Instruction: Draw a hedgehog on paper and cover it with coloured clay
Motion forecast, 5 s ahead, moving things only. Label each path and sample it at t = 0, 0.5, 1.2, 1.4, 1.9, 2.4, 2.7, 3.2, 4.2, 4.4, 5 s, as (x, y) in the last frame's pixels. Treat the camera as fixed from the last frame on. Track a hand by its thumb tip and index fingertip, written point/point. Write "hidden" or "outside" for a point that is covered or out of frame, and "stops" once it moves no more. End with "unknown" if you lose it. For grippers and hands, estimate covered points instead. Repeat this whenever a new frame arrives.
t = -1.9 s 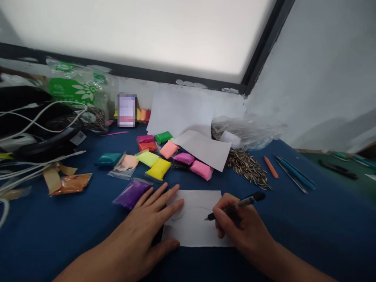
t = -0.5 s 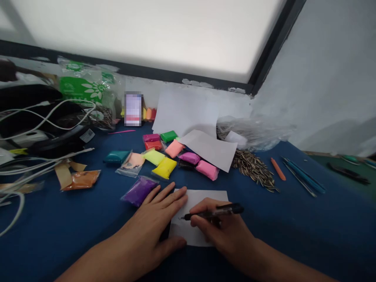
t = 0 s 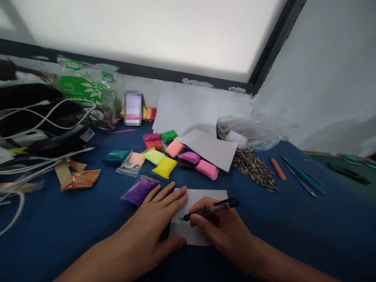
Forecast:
black pen: (210, 210) (209, 210) (209, 210) (210, 210) (210, 212) (210, 214) (209, 213) (213, 211) (219, 206) (215, 215) (214, 221)
right hand: (191, 216)/(188, 217) (190, 216)/(186, 217) (191, 216)/(187, 218) (192, 216)/(188, 218) (190, 216)/(185, 216) (191, 219)/(185, 218) (191, 218)/(186, 219) (195, 217)/(190, 217) (201, 210)/(196, 213) (196, 218)/(192, 214) (193, 224)/(188, 223)

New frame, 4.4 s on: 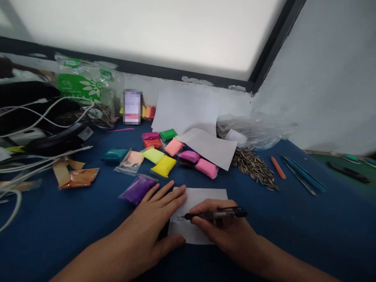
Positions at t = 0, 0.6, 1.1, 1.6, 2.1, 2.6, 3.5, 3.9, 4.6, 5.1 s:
black pen: (214, 214) (213, 220) (221, 222) (232, 219) (237, 211) (240, 208) (231, 219) (237, 214) (240, 207) (249, 203)
right hand: (194, 217)/(191, 213) (192, 222)/(187, 222) (200, 227)/(195, 227) (214, 223)/(210, 227) (221, 218)/(220, 224) (223, 215)/(224, 221) (214, 223)/(212, 232) (222, 224)/(225, 229) (229, 219)/(230, 226) (226, 204)/(223, 209)

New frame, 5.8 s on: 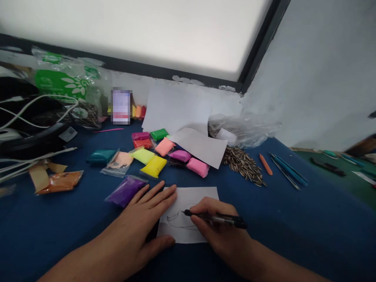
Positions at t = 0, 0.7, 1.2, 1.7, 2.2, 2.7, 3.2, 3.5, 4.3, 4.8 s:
black pen: (214, 217) (212, 217) (212, 218) (214, 219) (215, 224) (214, 232) (234, 202) (231, 197) (228, 199) (207, 219)
right hand: (192, 215)/(188, 218) (192, 214)/(187, 215) (190, 217)/(187, 218) (193, 215)/(192, 223) (193, 220)/(191, 226) (192, 232)/(191, 239) (210, 202)/(212, 214) (211, 198)/(213, 211) (212, 197)/(220, 214) (185, 220)/(182, 219)

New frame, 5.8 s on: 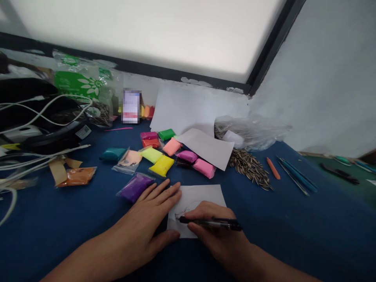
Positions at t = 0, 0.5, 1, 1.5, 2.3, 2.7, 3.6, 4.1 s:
black pen: (209, 222) (209, 223) (217, 222) (222, 221) (218, 219) (210, 222) (241, 200) (236, 196)
left hand: (173, 227)/(185, 193) (174, 229)/(186, 193) (175, 228)/(185, 192) (173, 227)/(184, 191) (174, 230)/(185, 193) (173, 229)/(185, 193) (174, 228)/(186, 193) (177, 235)/(190, 196)
right hand: (188, 224)/(182, 222) (189, 223)/(183, 223) (198, 222)/(194, 227) (203, 220)/(200, 229) (197, 220)/(193, 221) (188, 222)/(182, 220) (217, 199)/(216, 210) (222, 193)/(225, 208)

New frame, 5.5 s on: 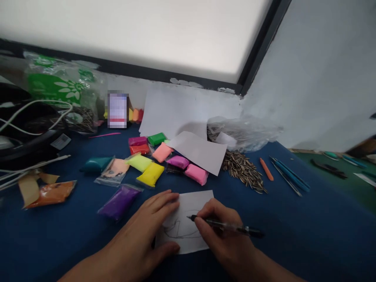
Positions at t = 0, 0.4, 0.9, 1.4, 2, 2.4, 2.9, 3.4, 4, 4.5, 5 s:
black pen: (226, 226) (217, 236) (222, 230) (218, 227) (211, 229) (213, 230) (221, 231) (216, 233) (216, 238) (218, 241) (217, 228)
right hand: (197, 218)/(200, 229) (195, 225)/(194, 239) (199, 216)/(201, 230) (195, 218)/(196, 231) (190, 223)/(189, 233) (192, 220)/(191, 232) (197, 219)/(200, 233) (195, 221)/(196, 236) (194, 227)/(196, 241) (196, 231)/(198, 245) (195, 217)/(195, 228)

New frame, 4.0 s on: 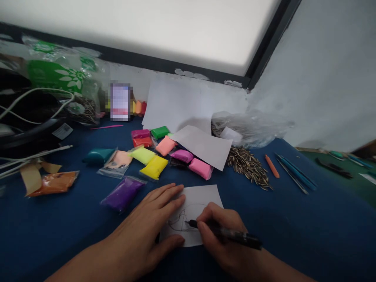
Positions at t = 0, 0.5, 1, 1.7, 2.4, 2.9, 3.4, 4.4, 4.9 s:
black pen: (223, 233) (225, 237) (224, 223) (224, 225) (224, 229) (227, 230) (227, 232) (226, 219) (226, 221)
right hand: (200, 222)/(202, 235) (202, 225)/(204, 239) (201, 211)/(201, 222) (202, 214)/(201, 225) (202, 218)/(203, 231) (204, 217)/(207, 231) (205, 222)/(207, 236) (203, 210)/(204, 219) (203, 210)/(204, 221)

